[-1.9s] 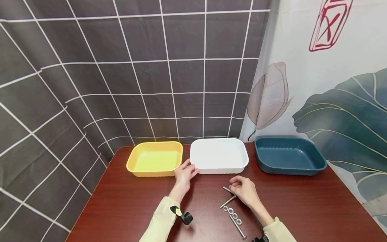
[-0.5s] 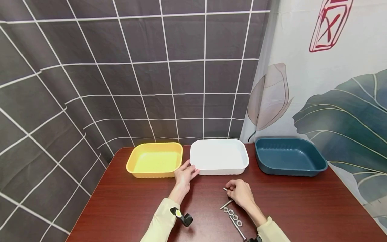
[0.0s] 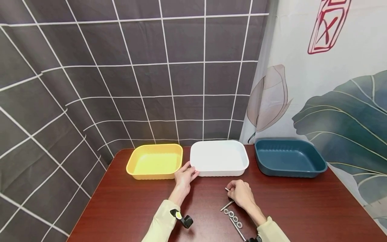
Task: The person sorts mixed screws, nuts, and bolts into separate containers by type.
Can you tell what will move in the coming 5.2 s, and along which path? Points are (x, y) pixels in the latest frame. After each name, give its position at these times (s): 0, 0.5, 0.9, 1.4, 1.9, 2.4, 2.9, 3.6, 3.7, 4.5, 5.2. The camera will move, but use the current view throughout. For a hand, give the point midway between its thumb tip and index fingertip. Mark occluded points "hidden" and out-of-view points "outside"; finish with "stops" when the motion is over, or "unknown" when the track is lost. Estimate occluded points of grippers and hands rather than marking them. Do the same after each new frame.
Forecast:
short silver screw: (229, 191) (231, 184) (230, 173) (228, 165) (226, 161) (231, 167) stops
right hand: (233, 192) (235, 186) (235, 174) (231, 159) (228, 155) (231, 153) (232, 156) (232, 170) (232, 173) (231, 187) (229, 196)

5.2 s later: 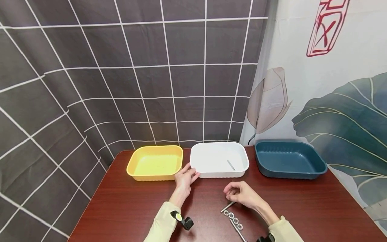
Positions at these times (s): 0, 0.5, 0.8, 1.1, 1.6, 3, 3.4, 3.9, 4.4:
medium silver hex bolt: (229, 206) (229, 206) (227, 207) (227, 208) (226, 208) (227, 201) (227, 190) (226, 178) (224, 170)
right hand: (229, 198) (229, 201) (227, 203) (227, 204) (227, 207) (230, 203) (230, 192) (228, 180) (226, 171)

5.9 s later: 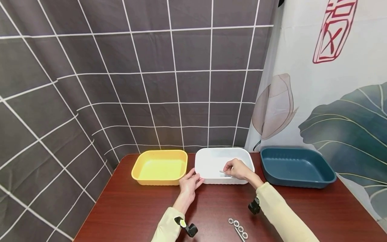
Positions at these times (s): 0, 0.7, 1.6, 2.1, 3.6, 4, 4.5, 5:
right hand: (229, 174) (230, 169) (241, 185) (242, 206) (243, 230) (242, 231) stops

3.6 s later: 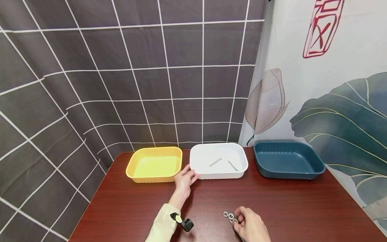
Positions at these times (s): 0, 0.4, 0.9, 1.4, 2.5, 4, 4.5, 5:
long silver hex bolt: (232, 223) (232, 223) (233, 224) (233, 223) (231, 221) (232, 175) (229, 165) (227, 161)
right hand: (238, 223) (236, 224) (236, 225) (236, 227) (236, 226) (233, 170) (230, 159) (227, 155)

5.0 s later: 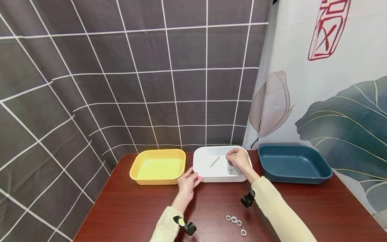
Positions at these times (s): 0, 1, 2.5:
long silver hex bolt: (230, 164) (220, 169) (220, 169)
right hand: (231, 158) (233, 162) (283, 170)

